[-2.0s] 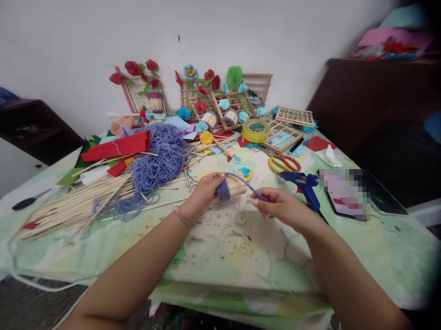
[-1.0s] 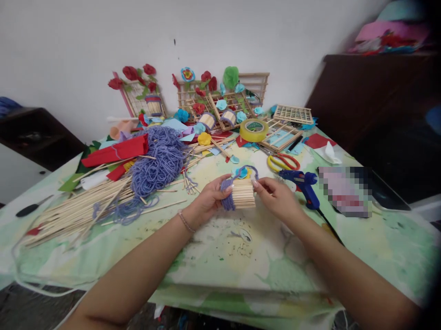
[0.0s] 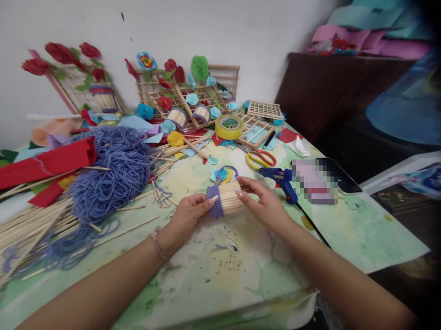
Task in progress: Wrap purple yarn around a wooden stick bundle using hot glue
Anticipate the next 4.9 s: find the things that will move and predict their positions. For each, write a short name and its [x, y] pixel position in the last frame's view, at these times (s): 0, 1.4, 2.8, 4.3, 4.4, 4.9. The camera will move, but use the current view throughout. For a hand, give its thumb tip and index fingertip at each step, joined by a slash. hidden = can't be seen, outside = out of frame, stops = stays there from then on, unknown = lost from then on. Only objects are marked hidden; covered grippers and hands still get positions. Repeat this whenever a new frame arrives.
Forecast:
wooden stick bundle cylinder: [226, 199] [235, 215] [239, 218] [238, 214] stops
braided purple yarn strand: [215, 200] [225, 210] [229, 215] [228, 211] stops
blue hot glue gun: [281, 179] [282, 233] [280, 246] hidden [274, 248] [273, 249]
left hand: [219, 199]/[215, 206] [230, 221]/[223, 223] [231, 231]/[225, 232] [231, 228]/[223, 230] stops
right hand: [239, 192]/[235, 183] [268, 240]/[268, 236] [265, 249]/[265, 248] unknown

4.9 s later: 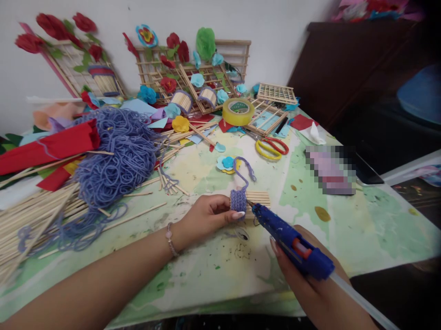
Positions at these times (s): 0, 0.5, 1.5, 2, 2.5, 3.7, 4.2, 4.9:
wooden stick bundle cylinder: [249, 202] [249, 202] [249, 201] [248, 200] [245, 200] [246, 189] stops
braided purple yarn strand: [238, 199] [238, 199] [238, 198] [236, 197] [234, 198] [235, 189] stops
blue hot glue gun: [291, 241] [291, 239] [290, 241] [284, 241] [278, 233] [275, 217] [277, 221] [278, 224]
left hand: [243, 215]/[234, 217] [243, 214]/[236, 216] [240, 213]/[238, 214] [241, 210]/[239, 211] [239, 209]/[237, 209] [242, 193]/[229, 202] stops
right hand: [279, 241]/[279, 252] [277, 242]/[275, 243] [276, 246]/[279, 251] [280, 245]/[283, 257] [272, 239]/[277, 239] [266, 225]/[265, 229] [266, 227]/[267, 231] [266, 230]/[266, 230]

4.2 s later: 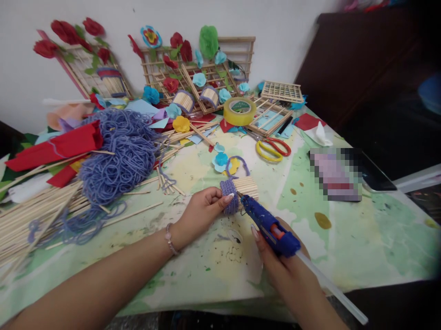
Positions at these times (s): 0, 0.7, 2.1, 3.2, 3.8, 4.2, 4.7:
wooden stick bundle cylinder: [239, 192] [239, 192] [236, 192] [235, 190] [234, 189] stops
braided purple yarn strand: [229, 193] [229, 194] [225, 195] [224, 193] [223, 192] stops
blue hot glue gun: [269, 226] [271, 230] [265, 232] [265, 236] [262, 237] stops
left hand: [233, 196]/[223, 204] [233, 194]/[224, 204] [230, 185]/[224, 196] [225, 183]/[221, 193] [223, 180]/[218, 192] [221, 179]/[218, 191] [220, 178]/[218, 189]
right hand: [257, 233]/[259, 236] [257, 235]/[258, 235] [255, 235]/[261, 248] [254, 240]/[259, 251] stops

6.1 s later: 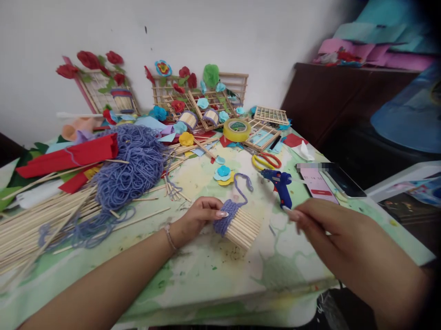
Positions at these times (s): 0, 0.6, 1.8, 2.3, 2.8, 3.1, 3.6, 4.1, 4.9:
wooden stick bundle cylinder: [238, 225] [239, 237] [236, 215] [231, 210] [225, 201] [223, 194] [221, 196] [220, 198] [218, 200]
braided purple yarn strand: [227, 214] [229, 221] [226, 214] [221, 213] [217, 206] [214, 201] [213, 203] [214, 207] [214, 209]
left hand: [226, 218]/[223, 217] [222, 223]/[232, 221] [233, 206]/[237, 210] [226, 198]/[228, 202] [216, 189]/[218, 192] [209, 185]/[215, 185] [206, 186]/[214, 185] [204, 187]/[213, 185] [203, 189]/[215, 184]
right hand: [290, 213]/[296, 228] [246, 189]/[249, 199] [251, 197]/[249, 191] [246, 209]/[249, 218] [234, 216]/[236, 227] [231, 218]/[234, 229] [230, 217]/[234, 228] [229, 217]/[236, 227] [236, 217]/[237, 223]

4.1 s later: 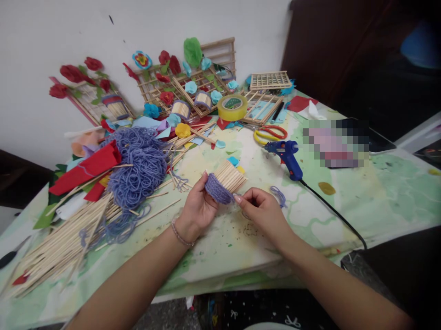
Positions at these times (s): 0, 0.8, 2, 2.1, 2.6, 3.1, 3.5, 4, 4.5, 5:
wooden stick bundle cylinder: [225, 182] [223, 184] [223, 184] [222, 184] [224, 185] [228, 183] [229, 179] [235, 182] stops
braided purple yarn strand: [218, 191] [220, 193] [219, 193] [218, 193] [219, 195] [222, 191] [219, 180] [225, 184] stops
left hand: [206, 173]/[215, 169] [206, 175]/[217, 169] [203, 176]/[214, 169] [203, 176]/[215, 169] [204, 176]/[218, 170] [202, 172]/[219, 168] [210, 170]/[222, 170] [217, 174]/[227, 177] [222, 175]/[231, 181] [219, 176]/[228, 177]
right hand: [234, 197]/[244, 206] [241, 196]/[244, 201] [246, 194]/[246, 198] [244, 194]/[244, 198] [239, 198]/[240, 201] [248, 173]/[246, 172] [239, 169]/[248, 185] [247, 169]/[252, 178] [242, 190]/[234, 184] [243, 194]/[232, 194]

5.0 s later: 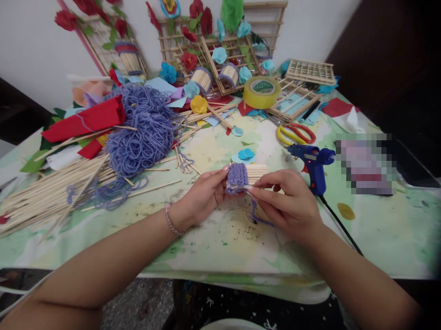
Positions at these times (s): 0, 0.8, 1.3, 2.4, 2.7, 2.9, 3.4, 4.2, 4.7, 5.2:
wooden stick bundle cylinder: [249, 177] [248, 176] [247, 175] [253, 180] [254, 181] [252, 184] [257, 192] [261, 192] [262, 194] [261, 199]
braided purple yarn strand: [238, 178] [237, 175] [236, 173] [240, 177] [242, 179] [240, 181] [243, 185] [247, 188] [248, 190] [249, 196]
left hand: [233, 167]/[243, 172] [245, 181]/[250, 175] [245, 182]/[249, 173] [251, 194]/[253, 181] [252, 197]/[255, 183] [252, 201]/[250, 188] [257, 210]/[252, 196] [252, 215]/[248, 212] [251, 215]/[247, 216] [251, 219]/[247, 221]
right hand: [258, 196]/[246, 193] [270, 203]/[265, 199] [263, 205]/[261, 205] [264, 207]/[271, 195] [263, 209]/[267, 203] [261, 213]/[263, 211] [272, 193]/[270, 168] [263, 203]/[255, 171] [260, 203]/[252, 174] [260, 191]/[252, 181]

